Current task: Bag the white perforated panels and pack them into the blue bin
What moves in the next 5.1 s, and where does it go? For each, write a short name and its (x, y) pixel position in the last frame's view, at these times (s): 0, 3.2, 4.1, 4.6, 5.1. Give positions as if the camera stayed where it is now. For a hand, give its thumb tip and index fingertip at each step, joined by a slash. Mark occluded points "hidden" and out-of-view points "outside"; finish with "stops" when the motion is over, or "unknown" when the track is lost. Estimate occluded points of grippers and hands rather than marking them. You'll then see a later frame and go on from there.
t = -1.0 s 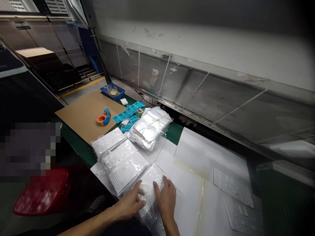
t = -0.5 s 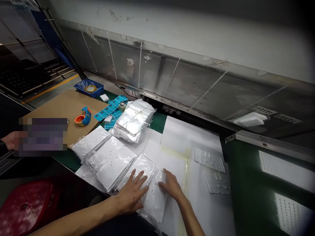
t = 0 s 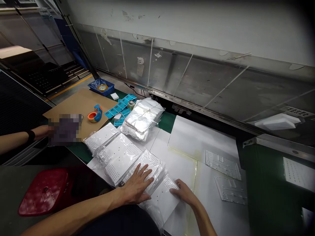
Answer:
bagged white perforated panels: (163, 200) (192, 204) stops
white perforated panel: hidden (180, 162) (167, 179) (178, 184) (176, 187)
clear plastic bag: hidden hidden hidden (144, 119) (150, 116)
right hand: (173, 189)/(174, 187) (197, 154)/(189, 146) (177, 185)/(178, 174) (186, 188)/(191, 182) (185, 190)/(194, 186)

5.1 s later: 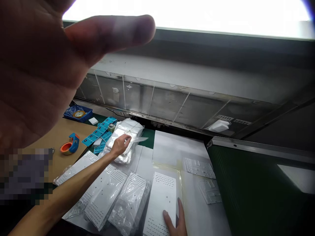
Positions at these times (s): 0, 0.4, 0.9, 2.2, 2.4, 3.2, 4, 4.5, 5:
white perforated panel: (161, 205) (150, 178) (123, 178) (148, 176) (150, 181) (138, 188) (130, 197) (154, 191) (138, 228)
clear plastic bag: (129, 138) (131, 132) (141, 150) (137, 207) (138, 207) (131, 206) (135, 207) (133, 208) (145, 179)
left hand: (131, 139)/(132, 140) (121, 117)/(122, 118) (113, 129)/(116, 126) (148, 203)/(148, 195) (140, 191)/(142, 194) (128, 190)/(131, 194) (128, 203)/(129, 208) (128, 204)/(128, 198) (127, 174)/(135, 172)
right hand: (168, 205)/(178, 197) (155, 179)/(152, 177) (138, 171)/(128, 175) (149, 185)/(146, 181) (155, 188)/(152, 184) (137, 203)/(137, 200) (134, 209)/(133, 213) (155, 196)/(155, 194) (151, 225)/(149, 227)

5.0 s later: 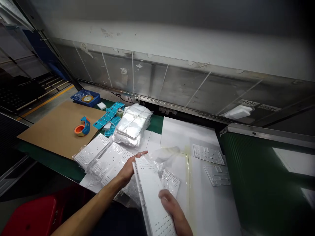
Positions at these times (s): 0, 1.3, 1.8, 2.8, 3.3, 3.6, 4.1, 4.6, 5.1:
white perforated panel: (154, 200) hidden (142, 207) (145, 211) (176, 200) (191, 210) (173, 193) (168, 193) (177, 196)
clear plastic bag: (157, 161) (157, 163) (159, 165) (148, 184) (181, 206) (196, 221) (172, 198) (167, 197) (177, 200)
right hand: (167, 199)/(164, 200) (165, 184)/(164, 189) (167, 180)/(164, 186) (162, 210)/(167, 222) unknown

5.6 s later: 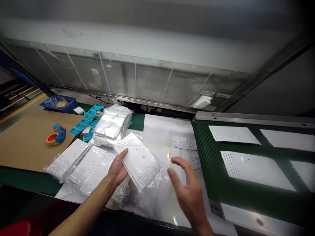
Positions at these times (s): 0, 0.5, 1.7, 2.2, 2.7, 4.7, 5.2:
white perforated panel: (137, 161) (108, 149) (105, 154) (107, 156) (98, 160) hidden (137, 204)
white ribbed perforated panel: hidden hidden hidden hidden hidden (93, 158) (100, 155)
clear plastic bag: (140, 167) (115, 157) (103, 159) (105, 161) (94, 162) (100, 168) (105, 165)
left hand: (130, 150)/(132, 147) (95, 142)/(100, 139) (93, 145)/(96, 143) (94, 145)/(100, 144) (80, 151)/(91, 144) (75, 147)/(92, 143) (77, 148)/(91, 143)
right hand: (168, 168)/(169, 160) (143, 170)/(142, 171) (136, 168)/(134, 172) (117, 169)/(132, 159) (111, 163)/(123, 155) unknown

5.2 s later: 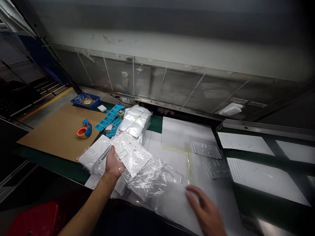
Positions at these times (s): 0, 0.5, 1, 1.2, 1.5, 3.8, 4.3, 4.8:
white perforated panel: (175, 206) (175, 206) (175, 206) (175, 206) (175, 206) (125, 185) (169, 167) (174, 172)
white ribbed perforated panel: (132, 154) (143, 143) (178, 173) (202, 179) (191, 169) hidden hidden hidden
clear plastic bag: (140, 164) (150, 141) (121, 122) (118, 162) (116, 162) (105, 158) (105, 158) (120, 161)
left hand: (114, 145)/(124, 142) (109, 118)/(120, 108) (95, 113)/(99, 109) (100, 147)/(104, 144) (101, 149)/(93, 148) (132, 167)/(133, 168) (134, 155)/(137, 157) (135, 151)/(136, 152)

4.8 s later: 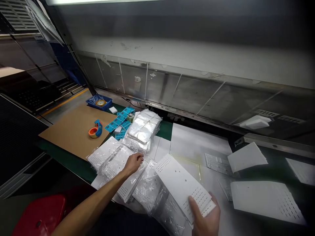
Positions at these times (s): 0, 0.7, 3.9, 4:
white perforated panel: (183, 187) (152, 179) outside (185, 208)
clear plastic bag: (129, 170) (149, 190) outside (190, 215)
left hand: (143, 157)/(144, 159) (152, 176)/(151, 179) outside outside
right hand: (192, 193)/(209, 193) (152, 187)/(152, 183) (201, 233)/(197, 222) (197, 221)/(196, 214)

